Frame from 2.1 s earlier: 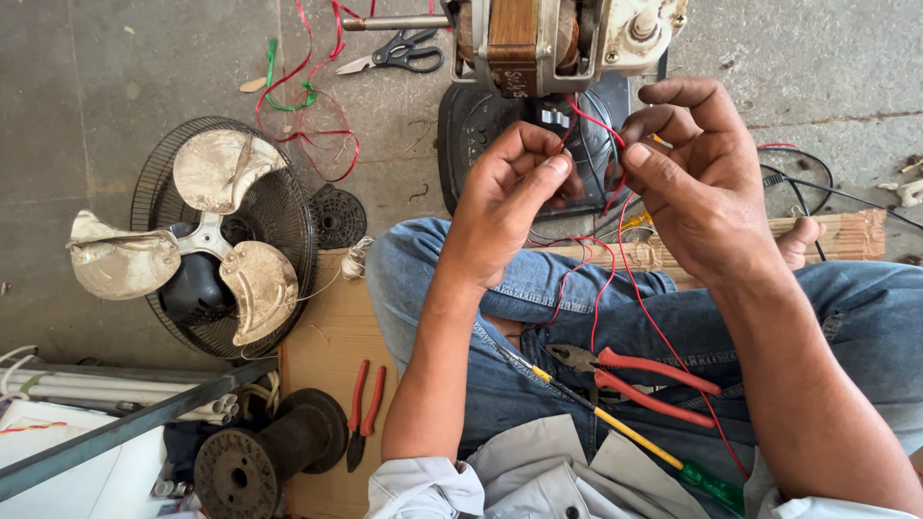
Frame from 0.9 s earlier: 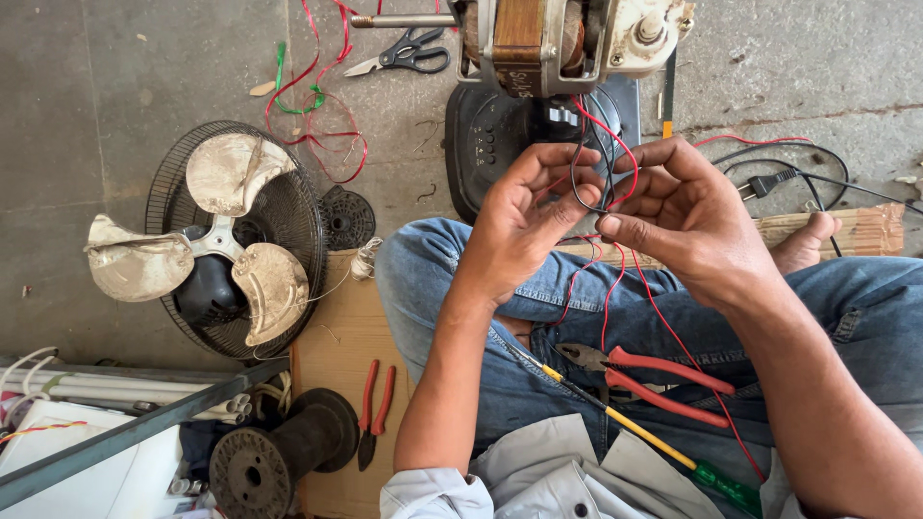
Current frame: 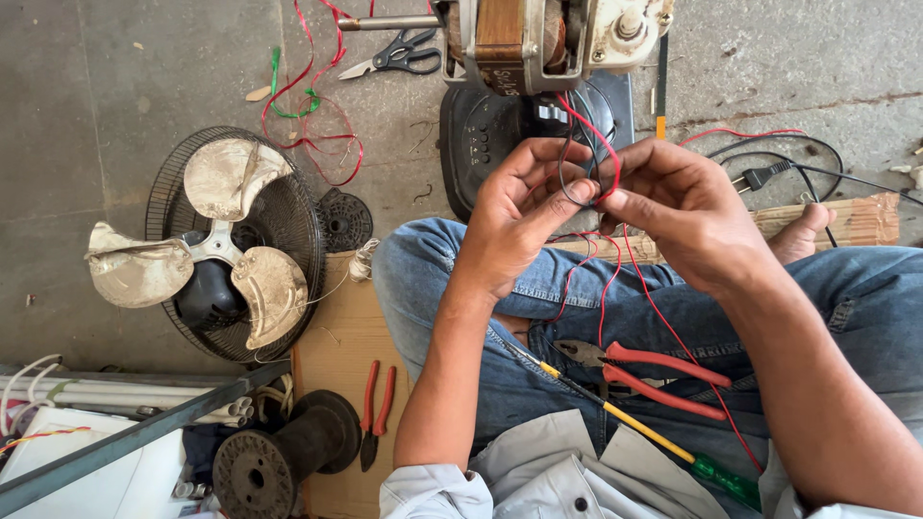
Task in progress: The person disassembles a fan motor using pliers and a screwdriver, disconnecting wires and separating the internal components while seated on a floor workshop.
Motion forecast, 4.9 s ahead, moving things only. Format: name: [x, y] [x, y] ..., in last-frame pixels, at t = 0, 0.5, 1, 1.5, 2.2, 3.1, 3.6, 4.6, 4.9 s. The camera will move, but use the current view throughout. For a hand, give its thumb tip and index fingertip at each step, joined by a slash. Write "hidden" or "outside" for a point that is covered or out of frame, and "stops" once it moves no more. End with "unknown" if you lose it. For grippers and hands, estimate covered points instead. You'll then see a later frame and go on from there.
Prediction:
red and black fan wires: [594, 144] [595, 145] [589, 144] [584, 139] [588, 137] [587, 133] [580, 143] [610, 118] [613, 120]
left hand: [584, 190]/[583, 158] [584, 192]/[579, 157] [580, 183]/[580, 158] [580, 166]/[572, 135] [578, 168]/[559, 128] [566, 138]/[556, 136] [547, 140]/[536, 125] [517, 197]/[513, 177] [508, 198]/[499, 173]
right hand: [617, 198]/[608, 173] [612, 186]/[612, 156] [635, 142]/[619, 135] [610, 163]/[627, 138] [610, 168]/[620, 132] [611, 172]/[623, 136] [647, 144]/[628, 108] [731, 111]/[756, 108] [728, 113]/[758, 109]

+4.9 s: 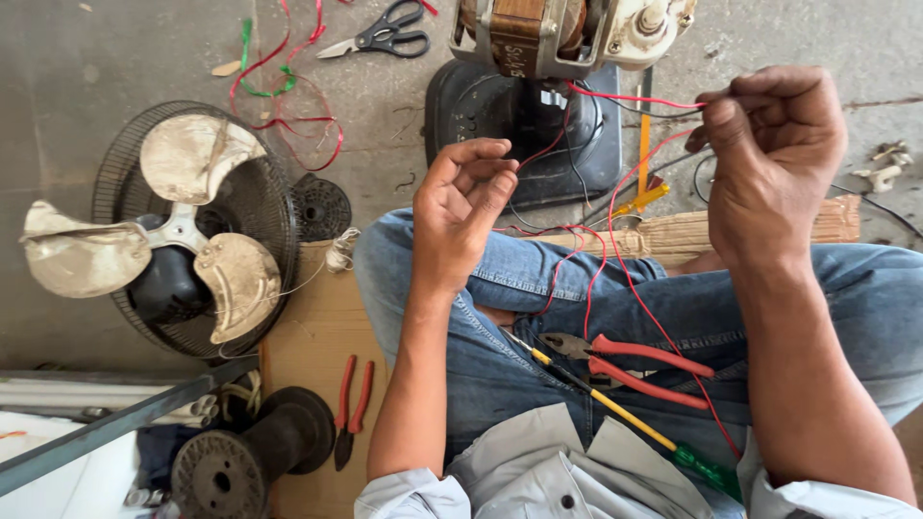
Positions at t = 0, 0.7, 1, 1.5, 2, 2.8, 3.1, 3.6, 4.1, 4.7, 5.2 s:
metal fan motor: [560, 32] [560, 32] [560, 32] [560, 32] [560, 32] [560, 32] [560, 32] [560, 32] [560, 32] [560, 32] [586, 24]
red and black fan wires: [617, 101] [596, 136] stops
long black wire: hidden hidden hidden hidden [564, 220] [571, 240] [652, 263] [829, 211] [902, 131] [848, 113] [625, 268]
left hand: [503, 183]/[494, 158] [452, 148]/[451, 145] [445, 140]/[442, 140] [439, 128]/[433, 130] [448, 137]/[436, 133] [537, 176]/[555, 157] [534, 177]/[553, 163] [491, 157]/[493, 155] [491, 159]/[487, 155] [491, 160]/[489, 157] [485, 157]/[480, 152]
right hand: [718, 103]/[746, 100] [648, 196]/[651, 142] [624, 306]/[602, 272] [614, 326]/[599, 281] [602, 288]/[610, 272] [583, 294]/[575, 258] [648, 266]/[648, 258] outside outside [915, 163]/[914, 135] outside

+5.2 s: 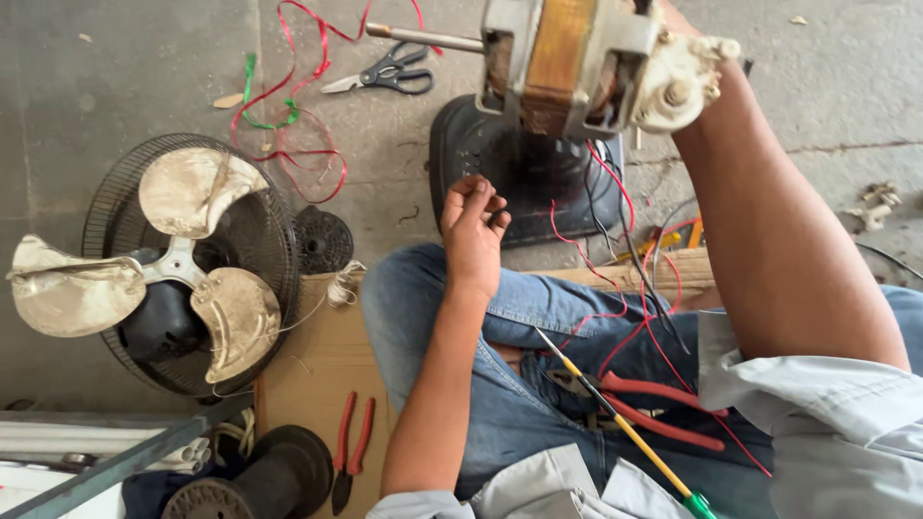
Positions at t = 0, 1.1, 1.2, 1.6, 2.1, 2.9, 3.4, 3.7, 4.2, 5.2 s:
metal fan motor: [591, 65] [551, 35] outside [575, 7] [576, 44] stops
red and black fan wires: [606, 180] [694, 86] [682, 74] [675, 90] stops
black motor cable with coloured leads: hidden hidden hidden [536, 182] [606, 187] [605, 187] [609, 191] [609, 192] [608, 191] [596, 193]
left hand: [484, 185]/[479, 179] [626, 46]/outside [610, 26]/outside [559, 103]/[552, 51] [566, 236]/[615, 200] [612, 227]/[621, 205] [612, 235]/[594, 167] [609, 233]/[591, 163] [604, 234]/[581, 159] [587, 222]/[560, 161]
right hand: outside [659, 85]/[665, 85] [634, 124]/[635, 124] [543, 254]/[540, 235] [634, 252]/[648, 236] [693, 230]/[715, 226] [666, 235]/[682, 209] [667, 237]/[675, 208] [647, 252]/[645, 215] [649, 254]/[657, 211]

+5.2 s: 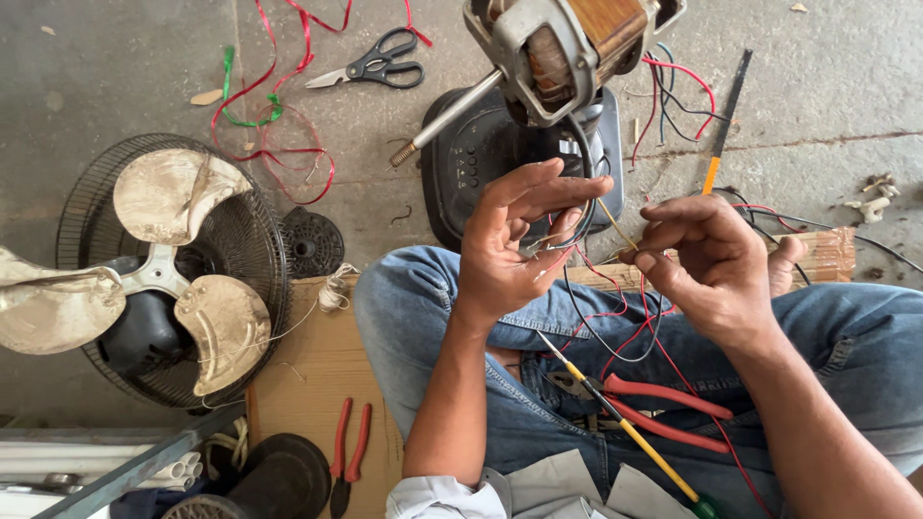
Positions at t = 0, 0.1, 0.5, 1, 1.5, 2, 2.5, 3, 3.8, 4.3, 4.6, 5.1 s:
left hand: [580, 230]/[553, 169] [581, 229]/[553, 169] [581, 224]/[557, 170] [584, 229]/[578, 170] [591, 235]/[582, 168] [591, 233]/[581, 170] [566, 221]/[571, 169] [583, 237]/[574, 179] [585, 227]/[576, 185] [585, 229]/[578, 191] [590, 235]/[587, 192] [593, 244]/[589, 212]
right hand: [643, 260]/[651, 216] [645, 259]/[653, 218] [680, 238]/[676, 214] [606, 251]/[602, 238] [679, 233]/[689, 232] [688, 234]/[696, 232] [662, 245]/[666, 237] [658, 246]/[665, 237] [666, 243]/[675, 235] [670, 242]/[691, 250] [622, 273]/[626, 250] [591, 258]/[617, 237]

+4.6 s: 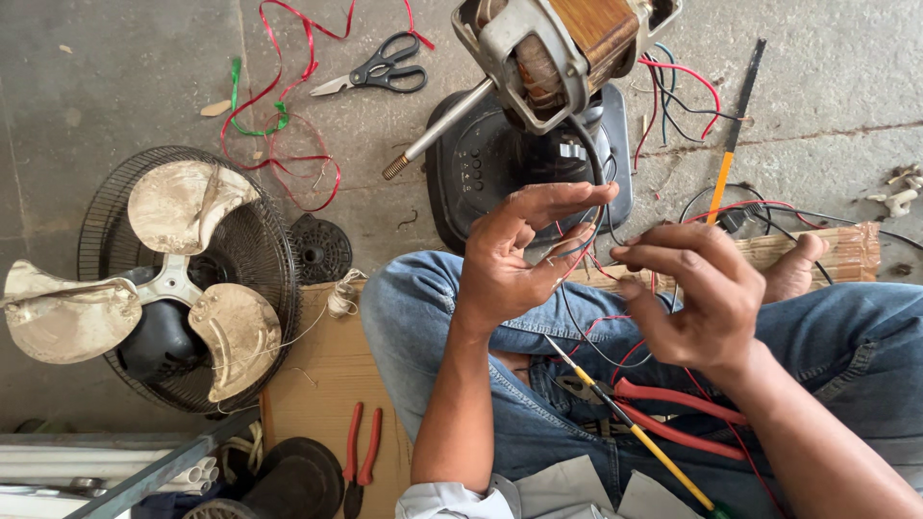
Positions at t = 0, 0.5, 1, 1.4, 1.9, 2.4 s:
black motor cable with coloured leads: [600, 205] [596, 206] [597, 199] [589, 197] [572, 172] [592, 208]
left hand: [591, 235]/[586, 191] [594, 244]/[587, 213] [583, 236]/[572, 201] [611, 235]/[609, 213] [615, 229]/[615, 208] [610, 224]/[603, 212]
right hand: [626, 272]/[629, 250] [593, 257]/[619, 236] [620, 234]/[631, 225] [573, 269]/[575, 253] [576, 266]/[576, 259] [605, 246]/[604, 227]

